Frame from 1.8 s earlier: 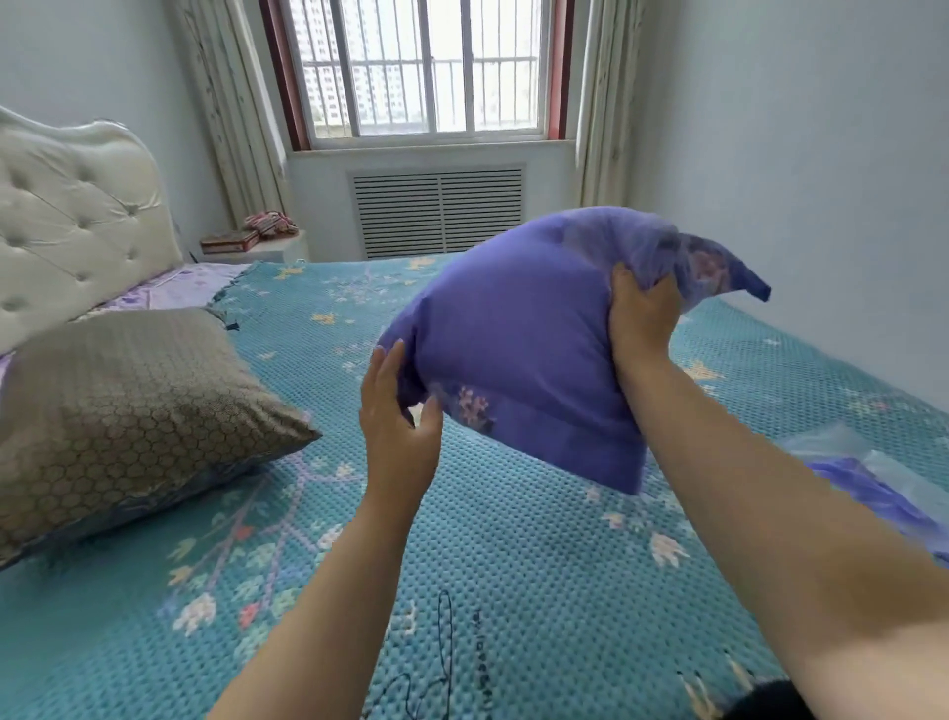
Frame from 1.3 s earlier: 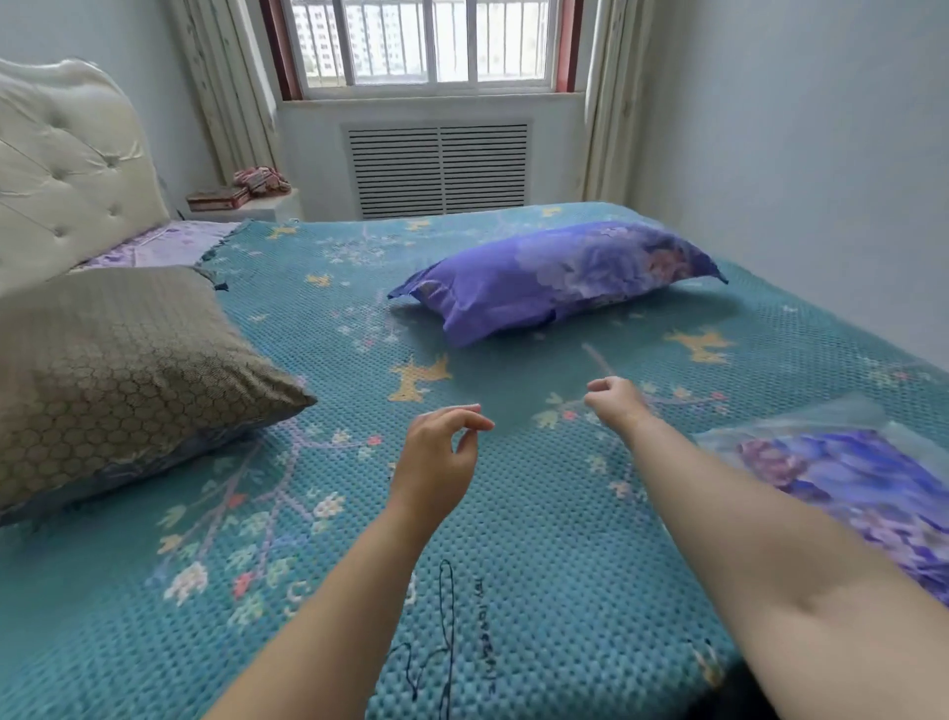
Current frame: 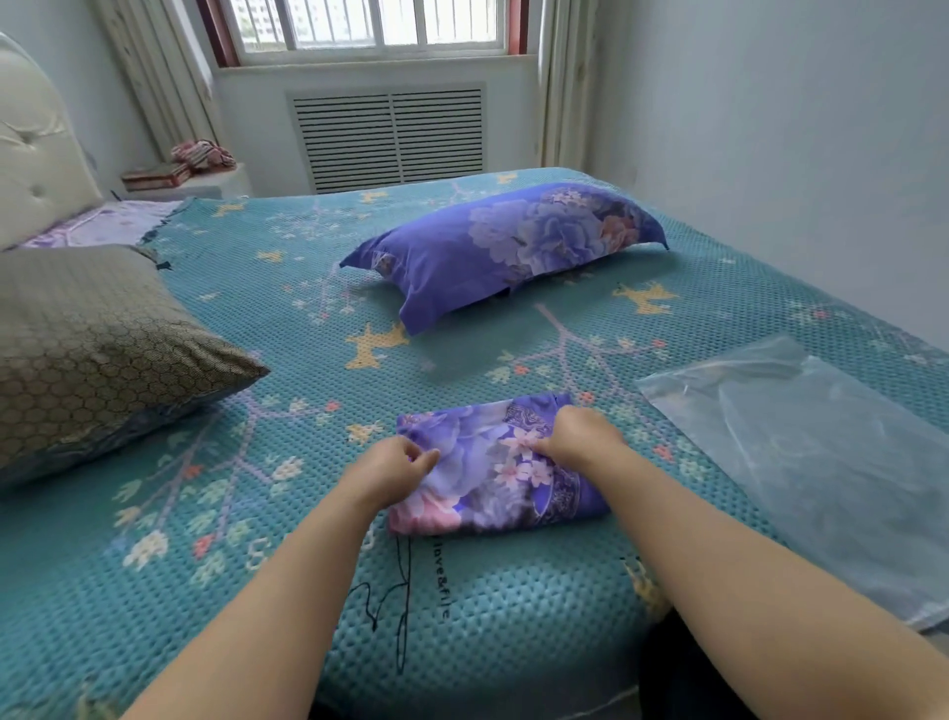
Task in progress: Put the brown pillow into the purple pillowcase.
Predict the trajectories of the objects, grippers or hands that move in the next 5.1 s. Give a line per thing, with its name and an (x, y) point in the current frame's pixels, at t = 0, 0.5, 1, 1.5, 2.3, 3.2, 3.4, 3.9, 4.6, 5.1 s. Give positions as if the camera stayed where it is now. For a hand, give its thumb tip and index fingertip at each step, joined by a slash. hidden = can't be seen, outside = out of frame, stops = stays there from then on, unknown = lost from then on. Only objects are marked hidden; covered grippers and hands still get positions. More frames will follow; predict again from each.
purple floral pillowcase: (489, 465) (484, 466) (490, 468) (499, 413) (455, 412) (441, 559) (443, 553) (405, 468) (406, 487) (373, 516)
left hand: (435, 451)/(419, 477) (487, 420)/(492, 444) (473, 430)/(502, 436) (441, 404)/(468, 397) (266, 370)/(293, 357) (227, 505)/(139, 510) (204, 488)/(130, 500) (167, 369)/(127, 350) (173, 553)/(138, 598) outside
right hand: (523, 440)/(561, 432) (486, 431)/(480, 439) (487, 427)/(477, 421) (537, 364)/(532, 369) (572, 342)/(560, 332) (518, 431)/(525, 431) (523, 398)/(551, 368) (452, 329)/(475, 275) (411, 703)/(361, 588) (324, 669)/(321, 628)

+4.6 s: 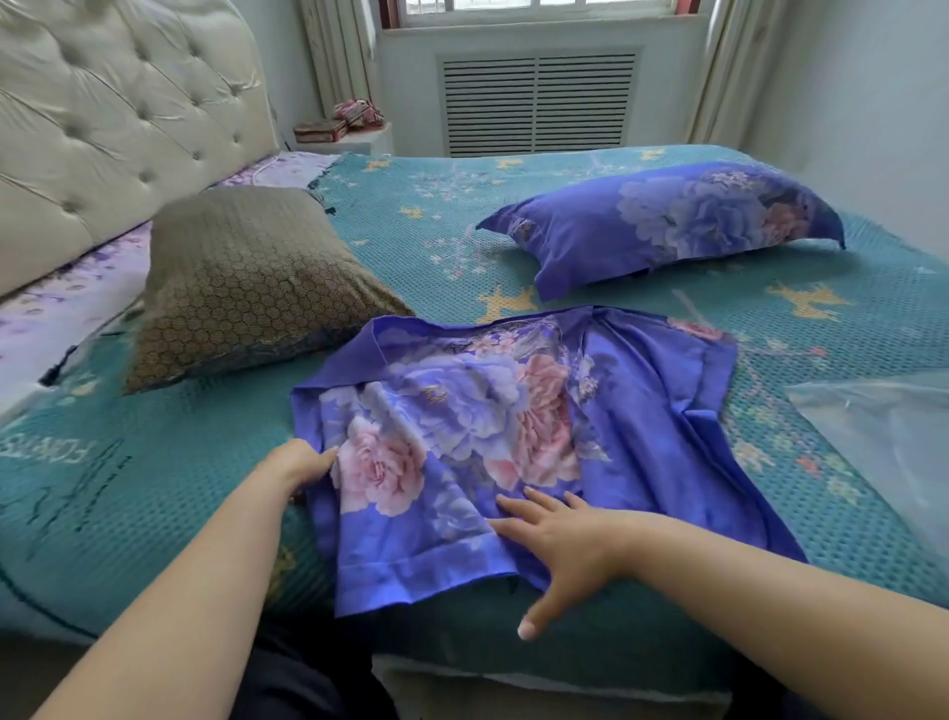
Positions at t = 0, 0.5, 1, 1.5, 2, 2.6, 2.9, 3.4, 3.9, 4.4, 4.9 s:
purple floral pillowcase: (534, 438) (499, 467) (483, 469) (469, 462) (468, 451) (493, 445) (486, 458) stops
brown patterned pillow: (252, 282) (252, 282) (252, 282) (252, 282) (252, 282) (252, 282) (250, 284) (257, 279) (261, 277) (331, 309) (318, 321)
left hand: (337, 448)/(308, 476) (204, 462)/(180, 453) (377, 436)/(364, 414) (411, 427)/(401, 413) (394, 384)/(389, 381) (304, 293)/(331, 319) (324, 339)/(320, 331) (291, 276)/(314, 318) (311, 312)/(314, 310) (282, 293)/(245, 303) (279, 350)/(261, 378)
right hand: (527, 618)/(488, 514) (460, 567)/(454, 536) (544, 424)/(599, 410) (524, 341)/(502, 355) (510, 388)/(523, 363) (440, 471)/(464, 425) (439, 471)/(462, 423) (437, 472)/(459, 418) (441, 458)/(461, 424) (477, 271)/(482, 299) (382, 308)/(397, 316)

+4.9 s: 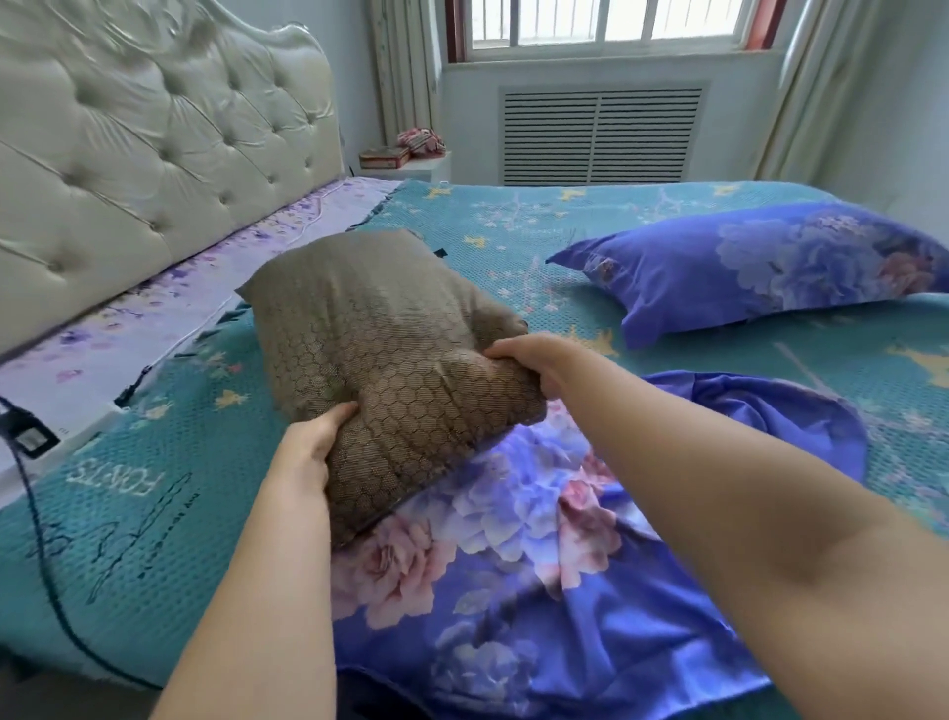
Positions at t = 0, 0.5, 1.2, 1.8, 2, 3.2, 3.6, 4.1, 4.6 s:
purple floral pillowcase: (578, 542) (578, 542) (578, 542) (578, 542) (578, 542) (578, 542) (578, 542) (578, 542) (557, 557)
brown patterned pillow: (389, 356) (720, 285) outside outside outside outside outside outside outside
left hand: (361, 394)/(335, 419) (586, 357)/(582, 329) (764, 474)/(793, 456) (867, 598)/(947, 414) (854, 585)/(900, 413) (868, 622)/(812, 522) (841, 606)/(807, 532) (694, 382)/(704, 396) (621, 506)/(591, 493)
right hand: (474, 356)/(486, 363) (825, 409)/(819, 393) (903, 641)/(911, 602) (892, 624)/(939, 553) (897, 636)/(935, 564) (865, 601)/(876, 538) (847, 649)/(811, 463) (882, 538)/(906, 507) (790, 441)/(801, 412)

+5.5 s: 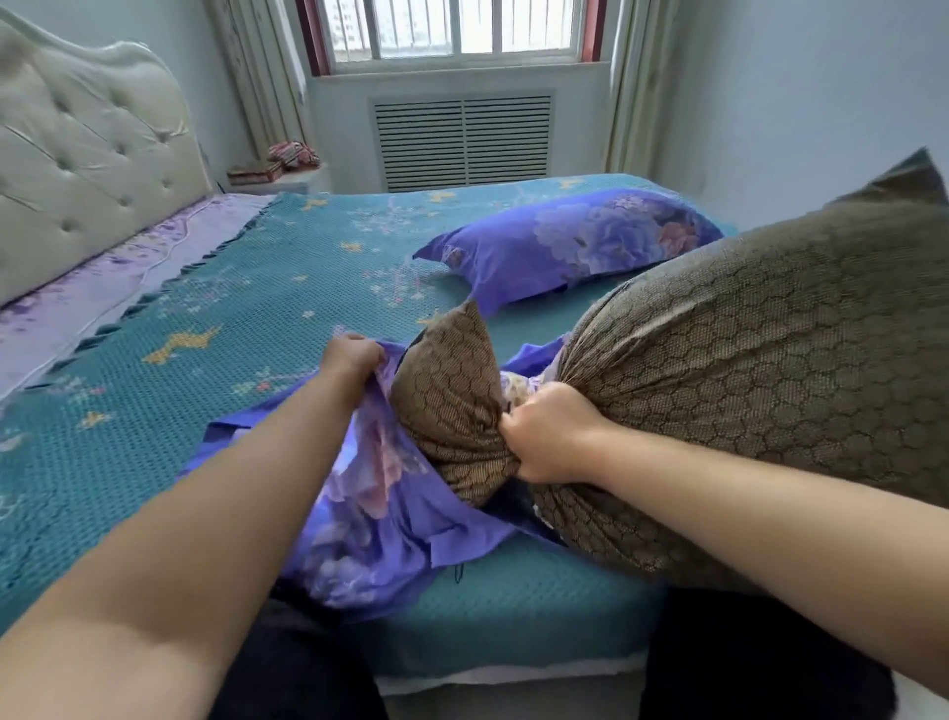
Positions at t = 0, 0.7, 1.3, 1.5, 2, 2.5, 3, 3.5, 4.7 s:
purple floral pillowcase: (378, 490) (419, 456) (397, 440) (378, 469) (367, 453) (557, 397) (517, 501) (514, 487) (508, 456)
brown patterned pillow: (727, 386) (715, 387) (696, 402) (695, 407) (696, 393) (606, 164) (546, 255) (544, 253) (460, 252)
left hand: (391, 368)/(384, 362) (502, 320)/(503, 335) (499, 476)/(473, 404) (479, 534)/(475, 408) (464, 450)/(472, 365) (472, 262)/(477, 244) (381, 454)/(368, 436) (424, 370)/(408, 385) (393, 364)/(348, 366)
right hand: (507, 449)/(519, 440) (478, 416)/(478, 346) (514, 437)/(494, 427) (519, 428)/(503, 413) (588, 452)/(520, 491) (633, 170)/(631, 186) (552, 375)/(586, 331) (607, 382)/(625, 384) (549, 331)/(580, 318)

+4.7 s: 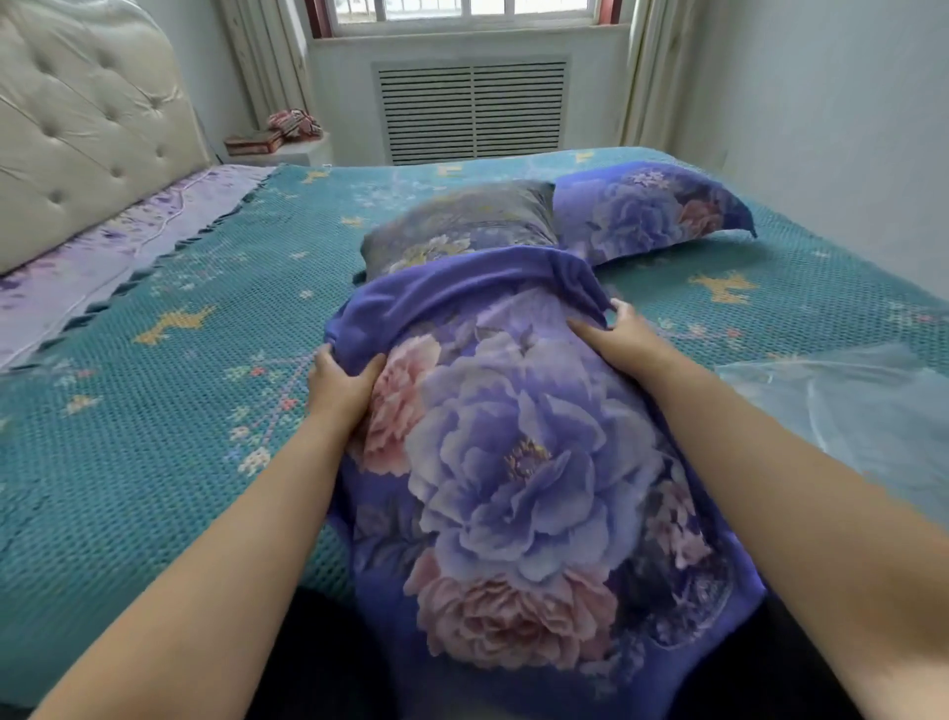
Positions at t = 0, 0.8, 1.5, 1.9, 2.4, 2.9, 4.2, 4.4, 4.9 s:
purple floral pillowcase: (519, 468) (513, 490) (490, 463) (479, 447) (484, 439) (483, 446) (479, 448) (483, 444) (491, 441)
brown patterned pillow: (467, 230) (457, 250) (441, 236) (430, 238) (435, 240) (440, 241) (449, 234) stops
left hand: (393, 353)/(345, 353) (410, 493)/(383, 479) (374, 400)/(359, 413) (356, 375)/(346, 402) (379, 380)/(348, 421) (351, 451)/(336, 497) (312, 460)/(322, 460) (311, 453)/(328, 447) (338, 434)/(353, 427)
right hand: (564, 319)/(599, 305) (600, 454)/(612, 434) (562, 323)/(580, 323) (541, 338)/(547, 329) (553, 357)/(567, 367) (609, 389)/(644, 401) (610, 441)/(583, 409) (622, 373)/(596, 396) (600, 378)/(613, 381)

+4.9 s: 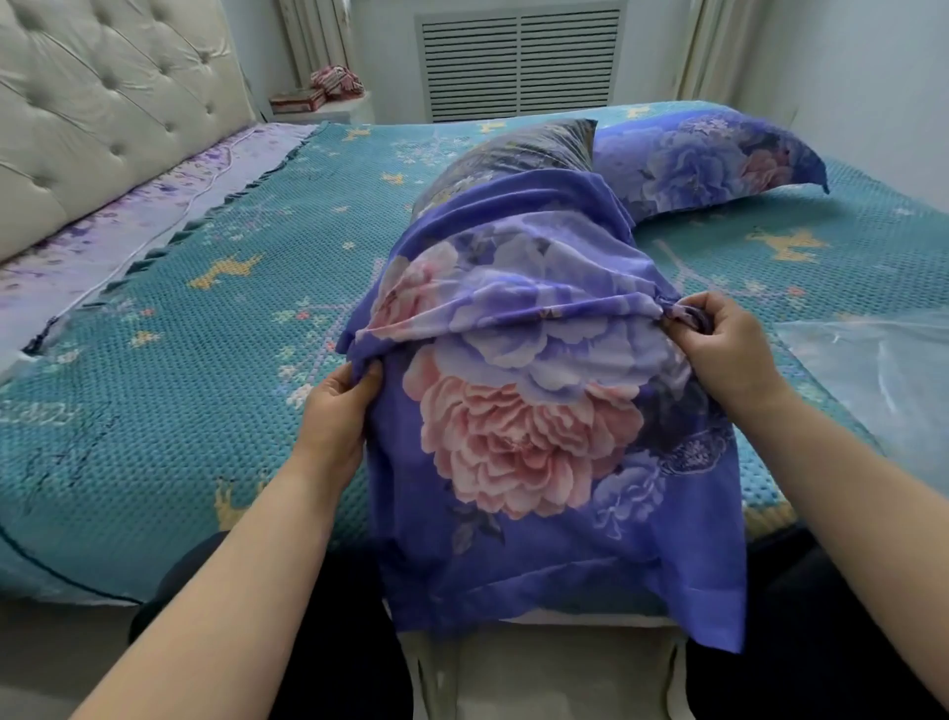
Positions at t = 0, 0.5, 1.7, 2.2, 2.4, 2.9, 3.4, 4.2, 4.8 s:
purple floral pillowcase: (534, 379) (526, 408) (527, 412) (515, 406) (512, 412) (517, 414) (527, 395) (518, 381) (514, 380)
brown patterned pillow: (507, 156) (508, 177) (463, 183) (470, 188) (468, 189) (490, 191) (507, 178) (511, 174) (514, 181)
left hand: (383, 365)/(397, 359) (422, 396)/(433, 380) (394, 373)/(412, 365) (381, 358)/(384, 360) (327, 352)/(314, 335) (428, 428)/(409, 414) (416, 318)/(411, 314) (344, 392)/(358, 403) (378, 396)/(386, 396)
right hand: (652, 319)/(666, 322) (615, 337)/(620, 349) (391, 284)/(409, 278) (428, 344)/(443, 296) (517, 388)/(519, 312) (568, 407)/(590, 370) (630, 311)/(648, 297) (711, 366)/(689, 362) (626, 336)/(642, 354)

